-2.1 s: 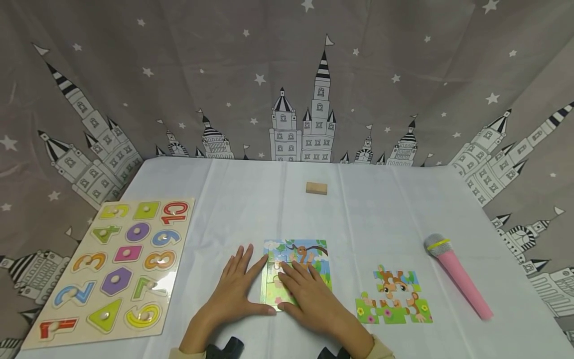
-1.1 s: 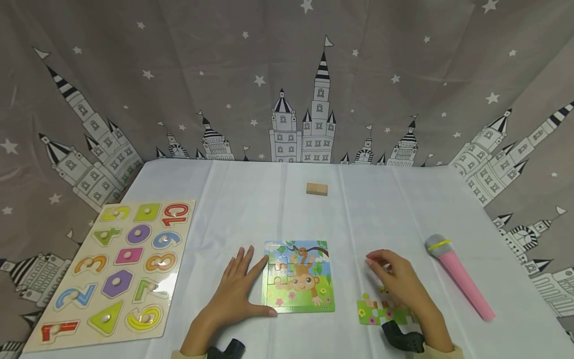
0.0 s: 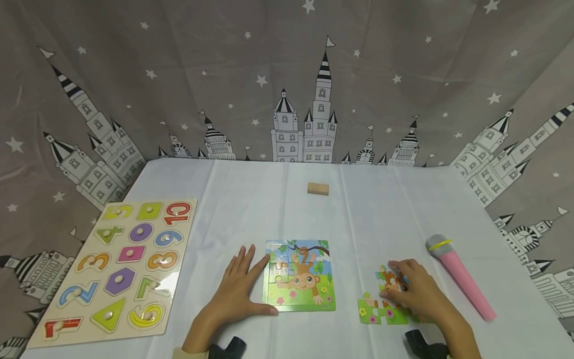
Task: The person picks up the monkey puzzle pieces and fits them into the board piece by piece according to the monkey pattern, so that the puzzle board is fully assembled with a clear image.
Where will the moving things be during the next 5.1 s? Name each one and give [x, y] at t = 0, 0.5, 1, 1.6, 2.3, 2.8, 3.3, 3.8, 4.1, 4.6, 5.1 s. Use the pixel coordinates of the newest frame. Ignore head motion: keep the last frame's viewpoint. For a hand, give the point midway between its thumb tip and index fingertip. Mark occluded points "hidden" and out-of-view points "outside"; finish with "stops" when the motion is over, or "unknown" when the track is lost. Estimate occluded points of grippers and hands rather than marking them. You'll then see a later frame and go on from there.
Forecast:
jigsaw piece with monkey face: [388, 282] [388, 282] [387, 281] [387, 279] [385, 277] [377, 273] [345, 274] [310, 270] [302, 271] stops
right hand: [372, 276] [373, 279] [373, 281] [372, 279] [369, 277] [360, 275] [329, 272] [296, 271] [284, 270] stops

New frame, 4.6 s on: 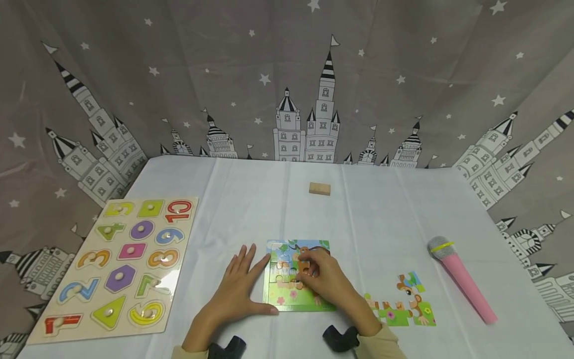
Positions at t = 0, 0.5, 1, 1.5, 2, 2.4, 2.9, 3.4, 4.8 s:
right hand: [287, 267] [285, 268] [284, 270] [284, 273] [285, 279] [290, 275] [338, 269] [393, 266] [397, 277]

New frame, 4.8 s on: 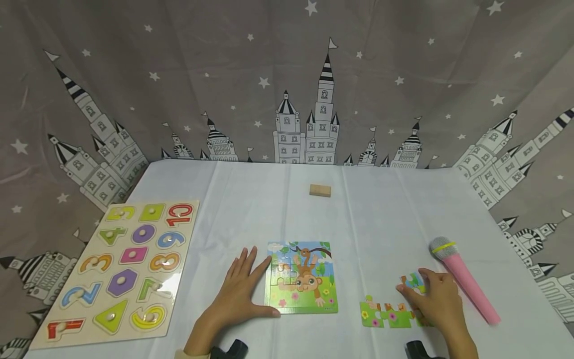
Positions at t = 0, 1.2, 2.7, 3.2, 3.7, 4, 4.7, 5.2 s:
blue-green jigsaw piece with monkey eye: [414, 284] [411, 288] [321, 275] stops
right hand: [398, 278] [394, 280] [309, 271] stops

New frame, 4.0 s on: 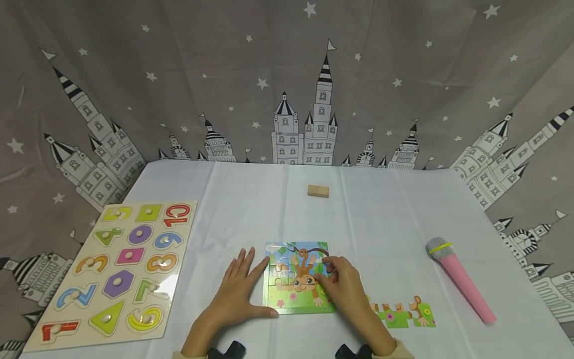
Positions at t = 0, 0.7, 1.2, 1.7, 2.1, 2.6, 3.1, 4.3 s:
right hand: [307, 269] [308, 269] [308, 270] [321, 271] [343, 275] [351, 292] [354, 310] [353, 296]

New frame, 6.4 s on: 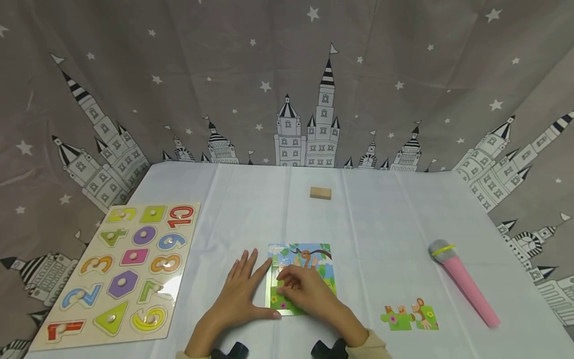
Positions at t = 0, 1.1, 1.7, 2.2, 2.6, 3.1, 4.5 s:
right hand: [266, 284] [268, 293] [272, 297] [300, 293] [349, 289] [387, 288] [391, 319]

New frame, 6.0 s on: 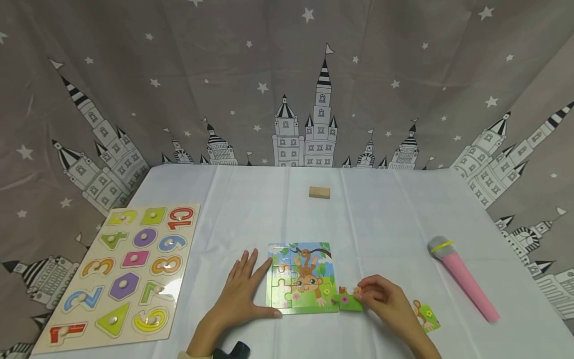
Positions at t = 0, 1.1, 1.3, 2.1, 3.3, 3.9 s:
green edge jigsaw piece with pink flower: [350, 301] [303, 297] stops
right hand: [345, 290] [298, 287] [297, 288] [295, 290] [317, 284] [395, 282]

